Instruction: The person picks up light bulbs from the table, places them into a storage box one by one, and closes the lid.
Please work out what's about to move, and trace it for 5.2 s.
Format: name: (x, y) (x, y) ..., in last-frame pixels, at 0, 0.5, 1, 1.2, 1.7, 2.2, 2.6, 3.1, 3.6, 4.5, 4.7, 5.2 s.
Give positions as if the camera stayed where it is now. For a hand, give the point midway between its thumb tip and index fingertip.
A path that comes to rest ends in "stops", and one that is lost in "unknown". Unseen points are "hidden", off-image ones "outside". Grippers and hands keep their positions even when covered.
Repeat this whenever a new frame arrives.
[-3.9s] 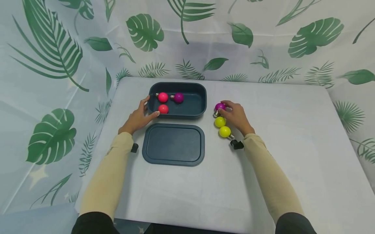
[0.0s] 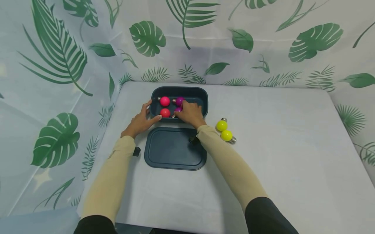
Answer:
yellow light bulb: (227, 135) (227, 135) (227, 135) (227, 135) (227, 135) (227, 135) (228, 135) (228, 135) (228, 134) (215, 111) (209, 106) (197, 101)
right hand: (184, 112) (186, 107) (200, 99) (210, 99) (227, 110) (237, 125) (235, 132) (234, 135) (234, 133) (221, 111) (216, 106) (204, 100)

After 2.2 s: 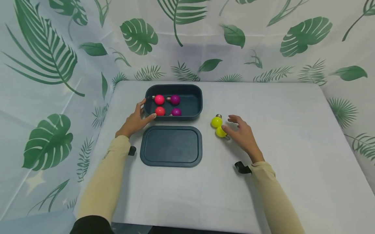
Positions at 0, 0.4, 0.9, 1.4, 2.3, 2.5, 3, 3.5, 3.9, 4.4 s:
yellow light bulb: (221, 132) (222, 132) (222, 132) (222, 130) (209, 108) (203, 103) (190, 98) (185, 94) stops
right hand: (231, 121) (230, 128) (228, 131) (229, 129) (215, 108) (209, 103) (197, 98) (191, 94) stops

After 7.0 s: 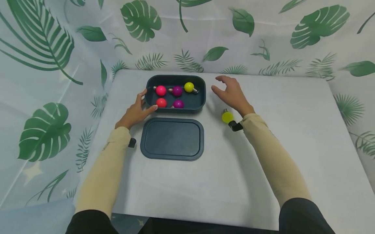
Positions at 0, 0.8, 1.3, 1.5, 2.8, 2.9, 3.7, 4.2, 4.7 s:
yellow light bulb: (227, 117) (227, 117) (229, 117) (230, 117) (227, 108) (226, 104) (204, 84) (193, 81) (190, 88)
right hand: (220, 83) (236, 104) (236, 112) (236, 113) (231, 107) (230, 104) (208, 83) (197, 80) (194, 87)

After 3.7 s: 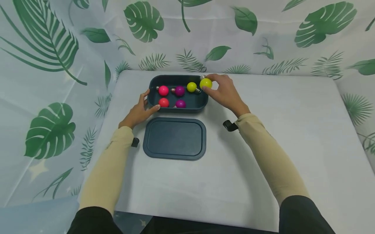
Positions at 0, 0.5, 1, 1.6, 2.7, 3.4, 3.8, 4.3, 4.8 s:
yellow light bulb: (206, 84) (195, 81) (192, 87) (193, 95) (192, 100) stops
right hand: (211, 83) (200, 80) (196, 87) (198, 95) (197, 100) (204, 93) (213, 95) (220, 109) (213, 132)

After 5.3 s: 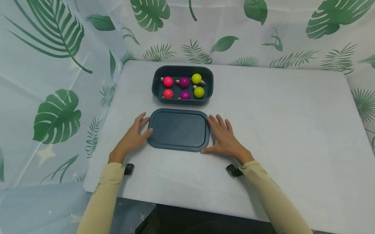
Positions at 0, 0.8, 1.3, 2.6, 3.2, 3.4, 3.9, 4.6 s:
dark blue box lid: (179, 130) (178, 130) (179, 128) (180, 106) (182, 86) (183, 85) stops
left hand: (155, 121) (149, 115) (152, 118) (150, 95) (155, 76) (158, 75) (160, 74) (161, 77)
right hand: (210, 134) (204, 135) (204, 135) (210, 113) (210, 91) (209, 89) stops

